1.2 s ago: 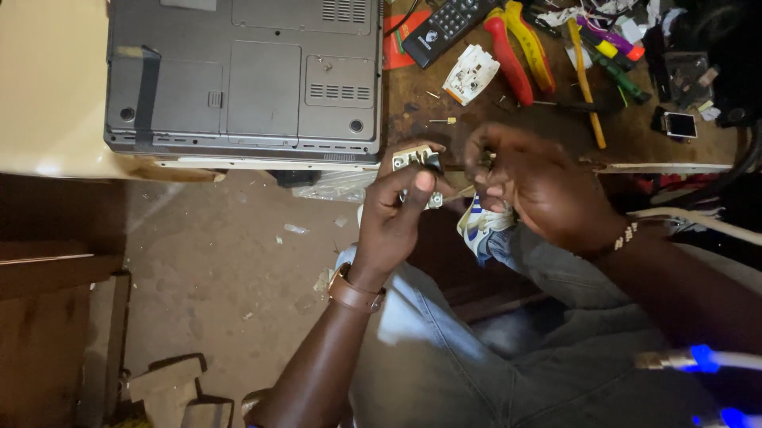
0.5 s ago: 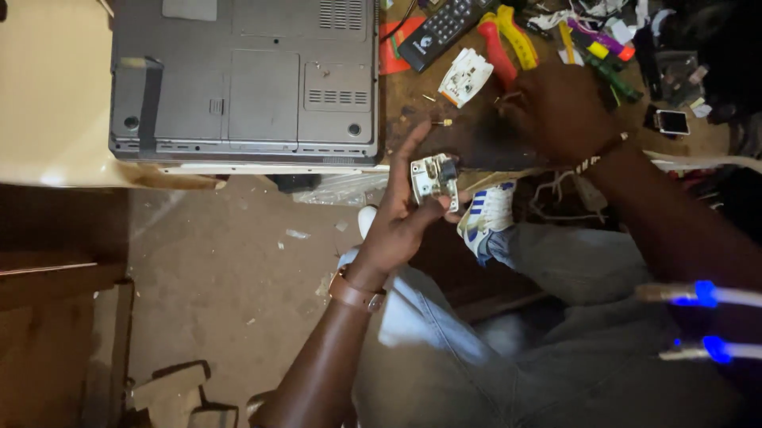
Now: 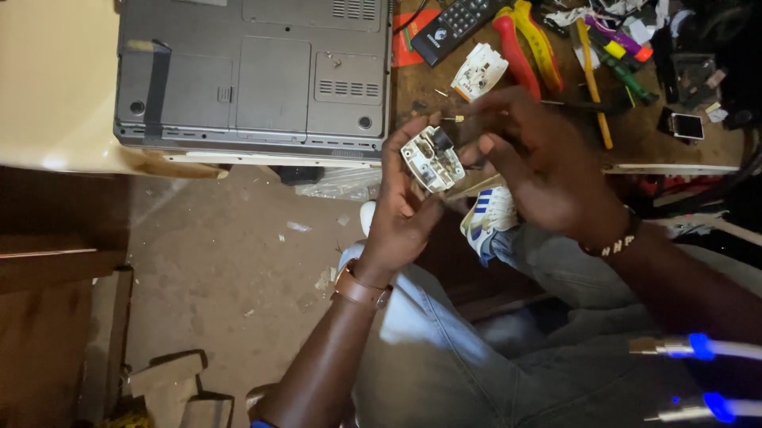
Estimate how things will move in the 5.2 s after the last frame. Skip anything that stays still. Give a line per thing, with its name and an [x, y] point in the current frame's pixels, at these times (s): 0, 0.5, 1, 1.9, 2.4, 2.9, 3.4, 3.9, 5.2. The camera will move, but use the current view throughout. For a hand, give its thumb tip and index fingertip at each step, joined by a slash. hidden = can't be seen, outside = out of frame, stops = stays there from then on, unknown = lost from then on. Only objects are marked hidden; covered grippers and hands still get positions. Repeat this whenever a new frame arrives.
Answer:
white socket adapter body with black part: [432, 160] [424, 153] [408, 147] [409, 150] [405, 151] [420, 154] [431, 147] stops
left hand: [447, 193]/[422, 122] [443, 181]/[412, 124] [420, 162]/[432, 152] [420, 161]/[443, 149] [415, 164]/[441, 155] [438, 180]/[385, 109] [440, 183]/[409, 116] [418, 164]/[409, 124] [430, 179]/[407, 113]
right hand: [478, 139]/[472, 114] [457, 169]/[462, 154] [456, 182]/[459, 160] [467, 178]/[452, 155] [462, 183]/[448, 154] [451, 170]/[458, 159] [446, 175]/[455, 176] [439, 186]/[448, 182] [456, 183]/[471, 172]

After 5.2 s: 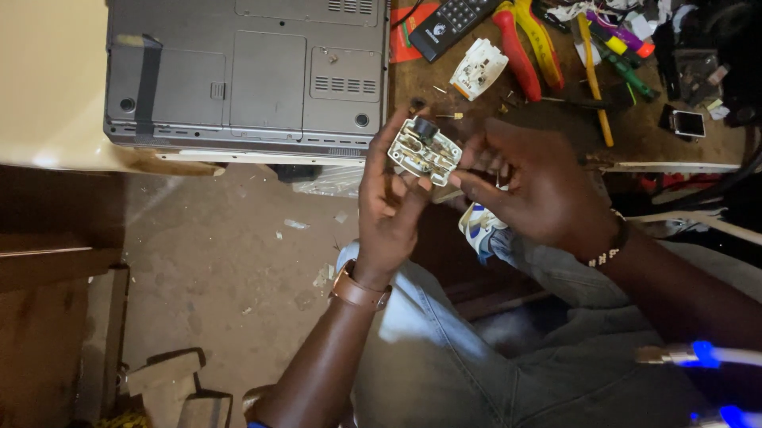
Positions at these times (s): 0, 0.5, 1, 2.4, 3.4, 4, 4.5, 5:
white socket adapter body with black part: [425, 151] [428, 153] [430, 153] [430, 159] [414, 141] [424, 84] stops
small brass contact strip: hidden hidden hidden [421, 164] hidden [507, 106] [458, 155] [447, 173]
left hand: [426, 178]/[403, 111] [430, 187]/[408, 113] [438, 185]/[412, 116] [400, 158]/[435, 160] [437, 164]/[405, 102] [439, 117]/[414, 33] [442, 171]/[454, 157] [433, 178]/[448, 177]
right hand: [454, 182]/[468, 170] [445, 190]/[457, 165] [439, 175]/[443, 168] [447, 178]/[431, 166] [533, 92]/[528, 71] [540, 110]/[519, 85] [483, 157]/[461, 142] [461, 187]/[478, 184]

